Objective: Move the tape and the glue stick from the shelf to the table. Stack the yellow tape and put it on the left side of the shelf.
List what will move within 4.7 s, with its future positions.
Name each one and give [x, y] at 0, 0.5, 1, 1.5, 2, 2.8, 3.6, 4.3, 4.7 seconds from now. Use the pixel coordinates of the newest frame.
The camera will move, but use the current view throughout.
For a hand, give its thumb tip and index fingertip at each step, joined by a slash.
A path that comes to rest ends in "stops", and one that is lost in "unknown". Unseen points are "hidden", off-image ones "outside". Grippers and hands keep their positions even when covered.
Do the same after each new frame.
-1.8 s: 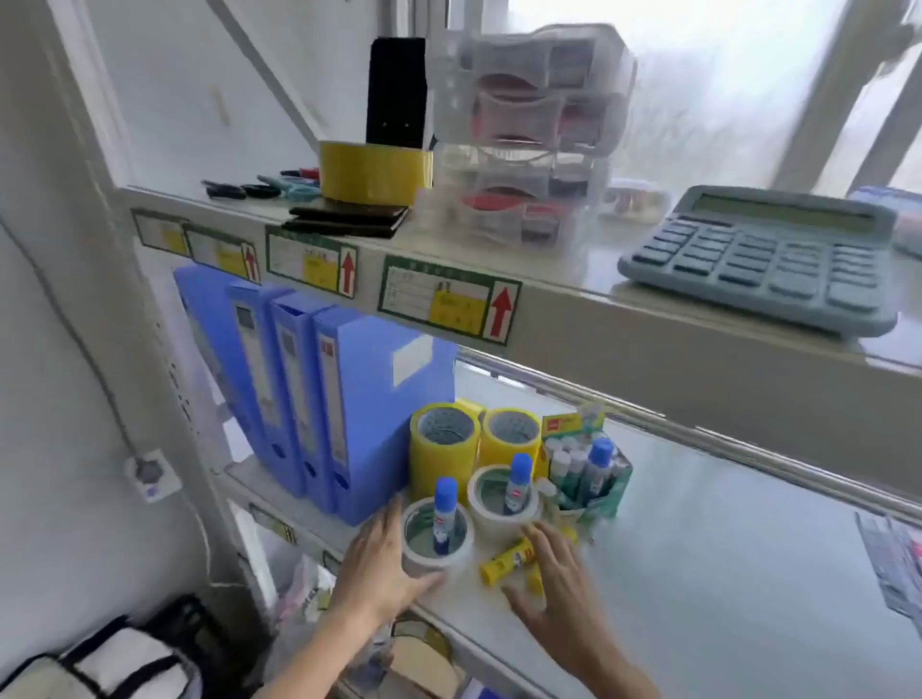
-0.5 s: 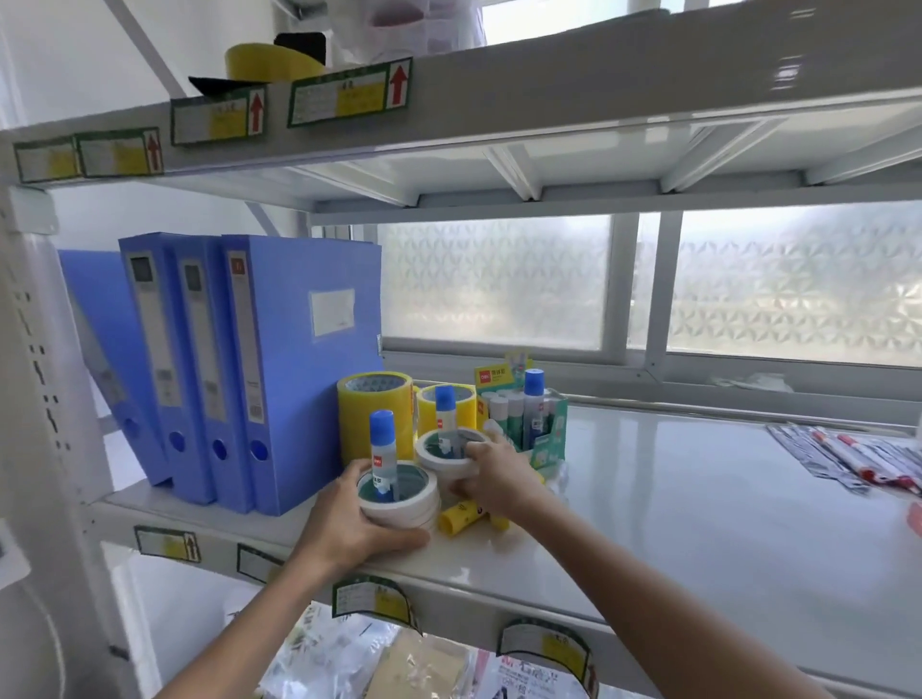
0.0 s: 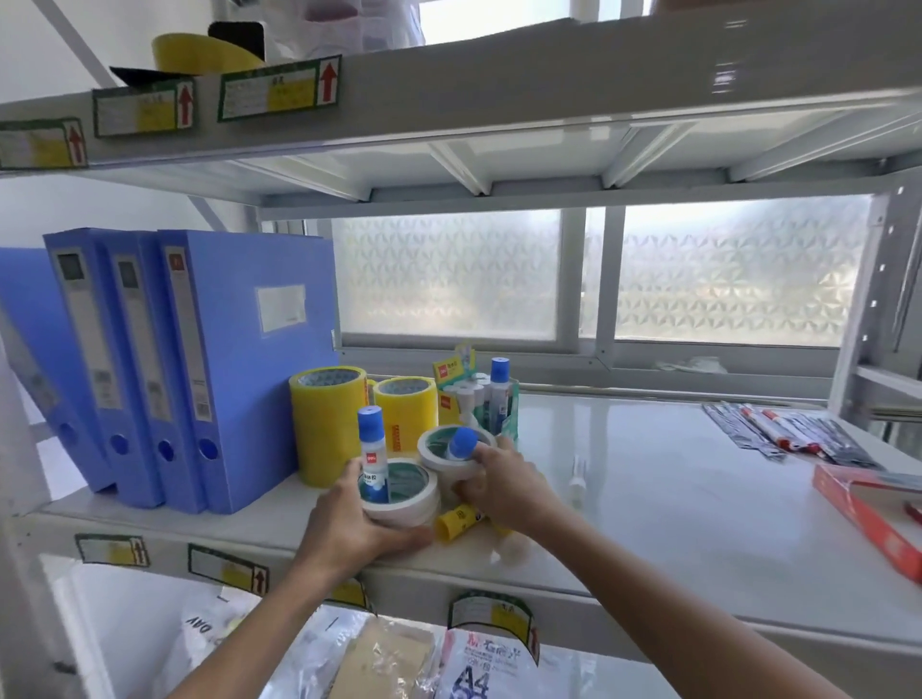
white tape roll: [399, 494] [498, 500] [627, 498] [704, 502] [709, 502] [697, 514] stops
white tape roll: [452, 458] [544, 455] [676, 458] [754, 462] [759, 461] stops
blue-capped glue bottle: [373, 453] [471, 457] [604, 453] [683, 454] stops
blue-capped glue bottle: [460, 445] [557, 451] [687, 454] [768, 460] [774, 459] hidden [781, 456] stops
yellow glue stick: [458, 520] [548, 534] [680, 543] [759, 552] [767, 549] [785, 540] stops
yellow glue stick: [501, 529] [599, 540] [709, 552] [789, 563] [798, 560] [829, 548] stops
display box of glue sticks: [480, 408] [480, 408] [480, 408] [480, 408] [480, 408] [480, 408] [474, 411] [497, 423] [546, 427]
yellow tape roll: [405, 395] [405, 395] [405, 395] [405, 395] [405, 395] [405, 395] [409, 395] [444, 397] [496, 396]
yellow tape roll: [405, 429] [405, 429] [405, 429] [405, 429] [405, 429] [405, 429] [418, 427] [447, 429] [501, 426]
left hand: [439, 541]/[391, 466] [549, 544]/[485, 471] [687, 544]/[614, 475] [770, 545]/[689, 476] [772, 551]/[695, 475] [571, 513]/[511, 421] [437, 437]/[401, 382] [460, 435]/[437, 391] [512, 430]/[492, 390]
right hand: [461, 482]/[463, 458] [543, 492]/[549, 453] [666, 496]/[673, 457] [742, 504]/[754, 465] [746, 502]/[755, 468] [724, 437]/[747, 364] [462, 446]/[510, 372] [495, 442]/[513, 393] [562, 452]/[562, 399]

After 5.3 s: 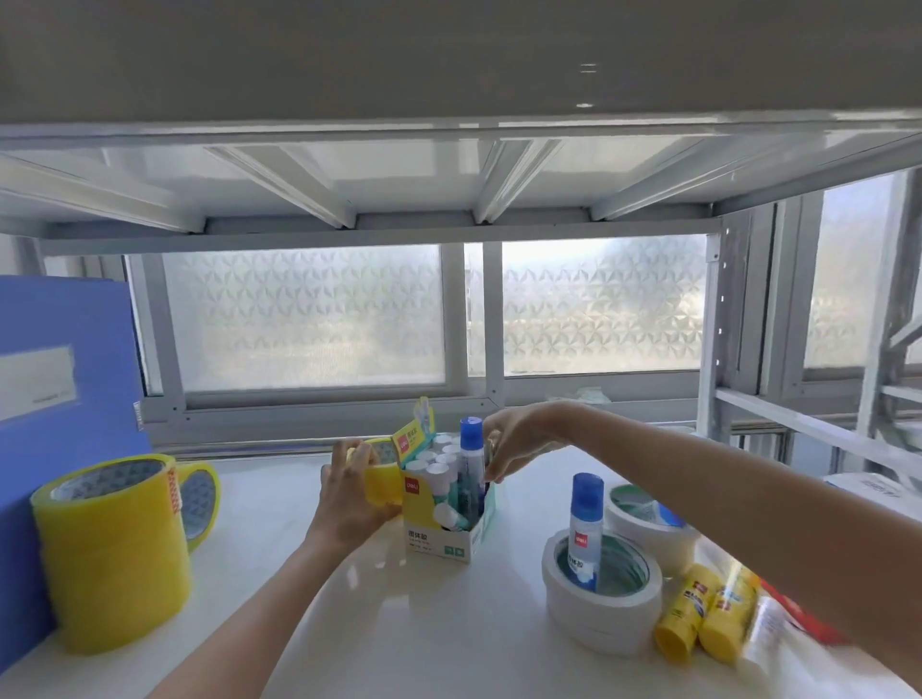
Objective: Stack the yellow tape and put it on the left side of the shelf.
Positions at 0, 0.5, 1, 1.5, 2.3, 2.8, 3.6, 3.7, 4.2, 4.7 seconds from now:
display box of glue sticks: [448, 497] [455, 499] [549, 486] [584, 474] stops
tall stack of yellow tape: [112, 552] [112, 552] [112, 552] [112, 552] [112, 552] [139, 543] [210, 538] [245, 533] [427, 494] [481, 481]
yellow tape roll: [196, 504] [196, 504] [196, 504] [196, 504] [196, 504] [197, 498] [288, 491] [324, 494] [492, 559] [497, 593]
yellow tape roll: [379, 461] [388, 460] [484, 454] [522, 451] stops
yellow tape roll: [385, 491] [394, 487] [489, 486] [527, 483] stops
left hand: [413, 506]/[381, 465] [414, 479]/[396, 463] [505, 482]/[480, 468] [536, 470]/[520, 457] [369, 463]/[358, 397] [143, 588]/[35, 479] [230, 605]/[126, 478] [263, 604]/[177, 471] [455, 561]/[385, 434] [508, 529]/[442, 425]
right hand: [489, 477]/[480, 459] [494, 470]/[490, 463] [588, 467]/[583, 464] [631, 468]/[634, 467] [468, 373]/[465, 359] [155, 510]/[181, 523] [258, 477]/[255, 504] [301, 477]/[305, 496] [476, 575]/[472, 561] [475, 620]/[481, 598]

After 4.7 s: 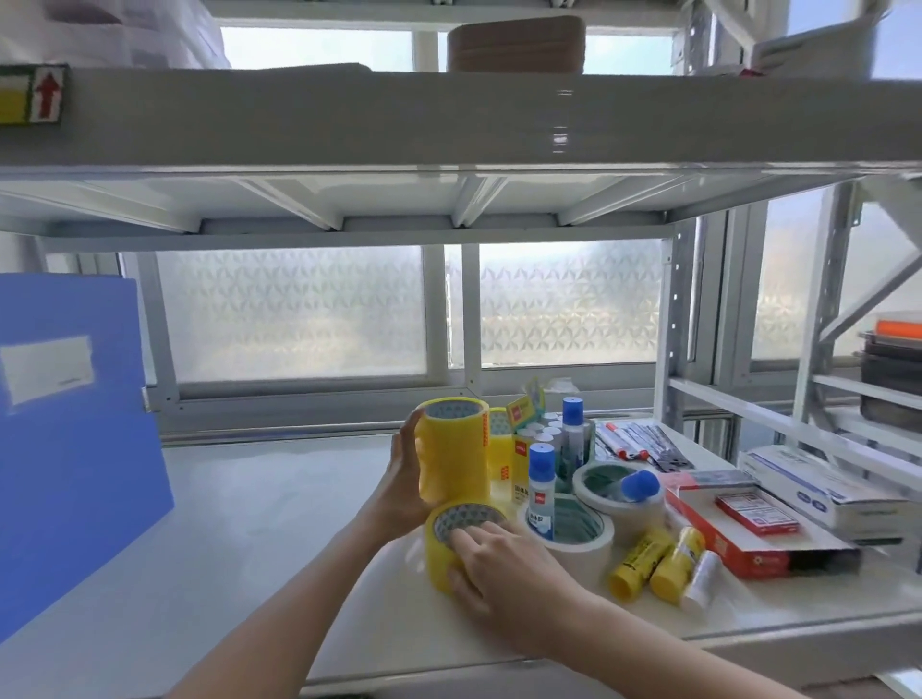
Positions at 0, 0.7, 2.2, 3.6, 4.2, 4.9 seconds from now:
tall stack of yellow tape: [454, 453] [455, 451] [192, 475] [166, 507] stops
yellow tape roll: [465, 542] [472, 548] [472, 548] [476, 545] [232, 385] [166, 426]
yellow tape roll: [500, 428] [500, 428] [500, 428] [488, 434] [359, 357] [140, 373]
left hand: [475, 490]/[420, 405] [405, 443]/[396, 454] [194, 428]/[178, 449] [507, 575]/[459, 512] [262, 387]/[182, 333] [196, 405]/[153, 380]
right hand: [445, 558]/[451, 545] [433, 438]/[479, 435] [142, 512]/[209, 467] [476, 428]/[469, 425] [358, 352]/[361, 355] [154, 372]/[133, 360]

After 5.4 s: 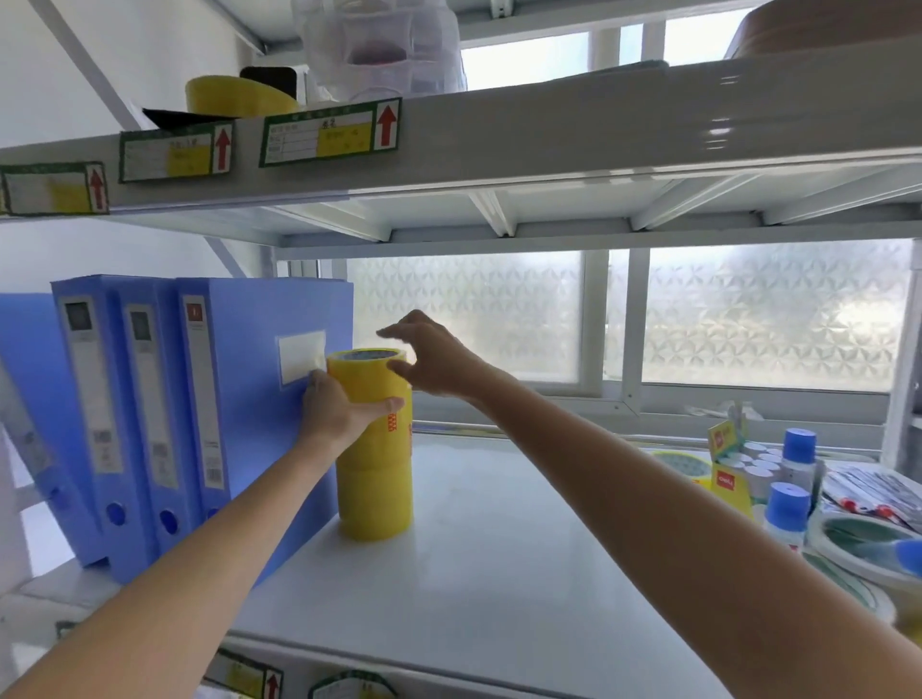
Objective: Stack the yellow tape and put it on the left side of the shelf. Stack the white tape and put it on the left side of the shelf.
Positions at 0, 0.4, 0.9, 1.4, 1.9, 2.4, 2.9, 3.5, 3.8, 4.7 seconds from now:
white tape roll: [853, 588] [853, 588] [853, 588] [853, 588] [853, 588] [853, 588] outside outside outside [872, 521]
yellow tape roll: [683, 468] [683, 468] [695, 482] [435, 341] [360, 341] [350, 334] stops
left hand: [415, 399]/[344, 371] [511, 459]/[490, 414] [523, 518]/[510, 496] [371, 468]/[352, 466] [333, 480]/[321, 468] [496, 503]/[481, 478] [833, 653]/[799, 586] [875, 676]/[827, 598] [872, 648]/[804, 576] [863, 575]/[819, 513]
right hand: [393, 361]/[383, 334] [598, 433]/[596, 417] [643, 477]/[641, 459] [453, 340]/[446, 333] [368, 323]/[352, 317] [584, 341]/[577, 305] outside/[884, 559] [851, 653]/[821, 637] [837, 626]/[813, 602] [834, 554]/[835, 545]

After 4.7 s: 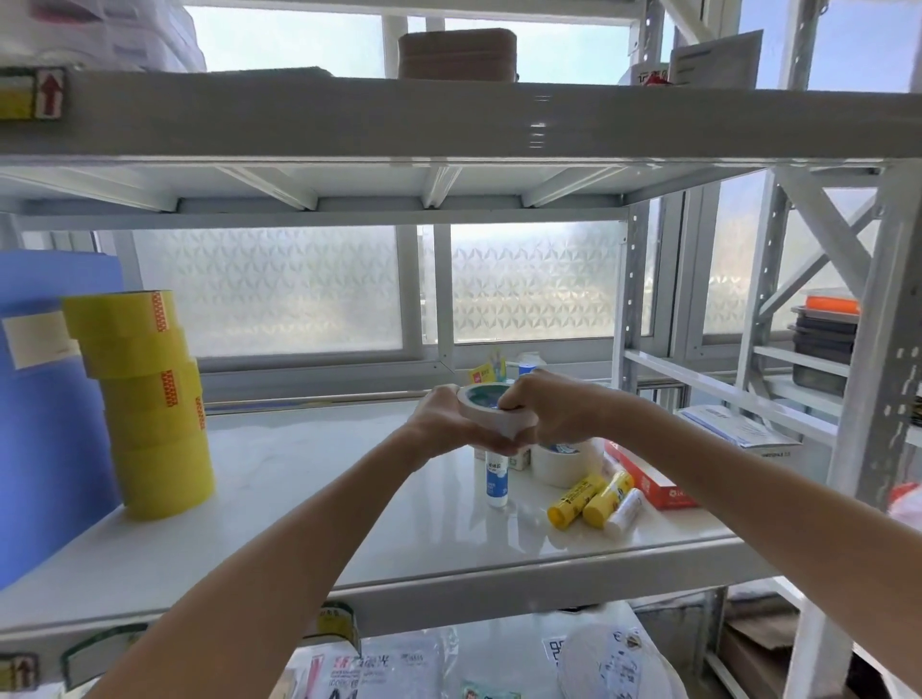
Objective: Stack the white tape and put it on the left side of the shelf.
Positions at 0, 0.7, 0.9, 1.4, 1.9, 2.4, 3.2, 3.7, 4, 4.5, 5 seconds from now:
white tape roll: [494, 409] [447, 365] [364, 409] [244, 470] [257, 480] stops
left hand: [519, 451]/[510, 417] [469, 403]/[463, 375] [384, 454]/[385, 424] [262, 512]/[238, 462] [315, 447]/[269, 373] [592, 451]/[579, 400] [551, 418]/[563, 418] [547, 418]/[555, 411] [545, 421]/[554, 412] [555, 425]/[558, 411] [550, 428]/[553, 417]
right hand: [512, 442]/[514, 436] [471, 397]/[468, 390] [388, 442]/[387, 435] [267, 490]/[258, 477] [319, 421]/[306, 376] [584, 408]/[581, 382] [568, 429]/[570, 419] [573, 436]/[582, 433] stops

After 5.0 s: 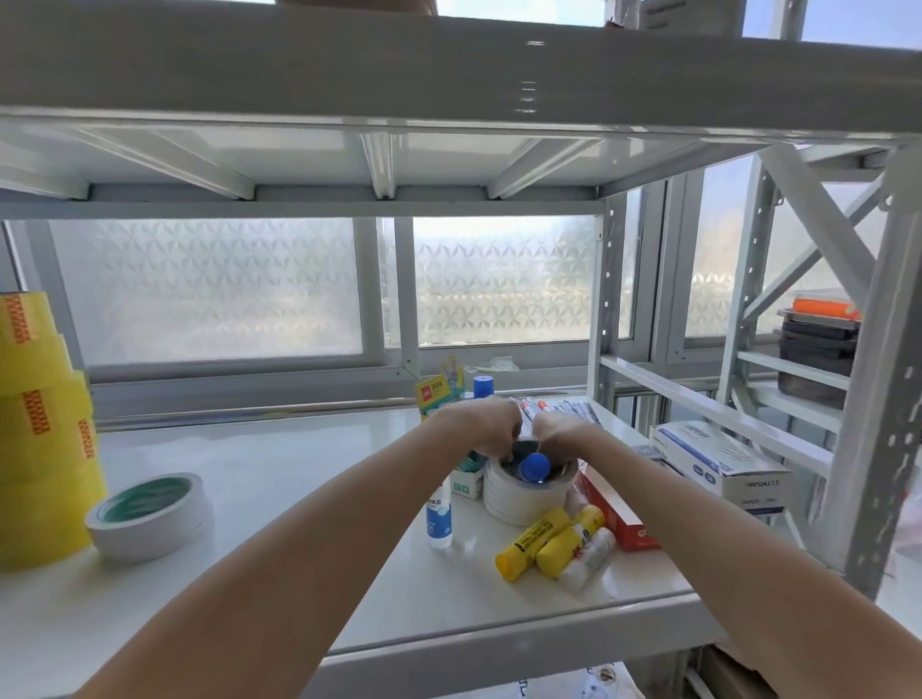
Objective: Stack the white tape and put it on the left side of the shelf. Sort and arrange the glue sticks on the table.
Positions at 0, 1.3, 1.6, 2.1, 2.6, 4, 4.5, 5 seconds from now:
white tape roll: [527, 489] [568, 448] [582, 441] [408, 371] [134, 462] [121, 488] stops
blue-capped glue bottle: [439, 512] [439, 512] [439, 512] [439, 512] [439, 512] [432, 491] [300, 430] [216, 475]
blue-capped glue bottle: [534, 467] [540, 489] [540, 489] [540, 489] [540, 489] [544, 494] [414, 387] [261, 467]
left hand: [507, 452]/[512, 437] [544, 428]/[544, 435] [557, 417]/[560, 425] [394, 346]/[392, 353] [148, 422]/[146, 434] [459, 451]/[450, 440] [332, 394]/[324, 381] [248, 440]/[247, 429]
right hand: [538, 460]/[544, 455] [587, 434]/[594, 437] [605, 427]/[610, 431] [443, 347]/[451, 356] [196, 440]/[202, 444] [557, 516]/[554, 481] [413, 360]/[423, 340] [260, 436]/[264, 419]

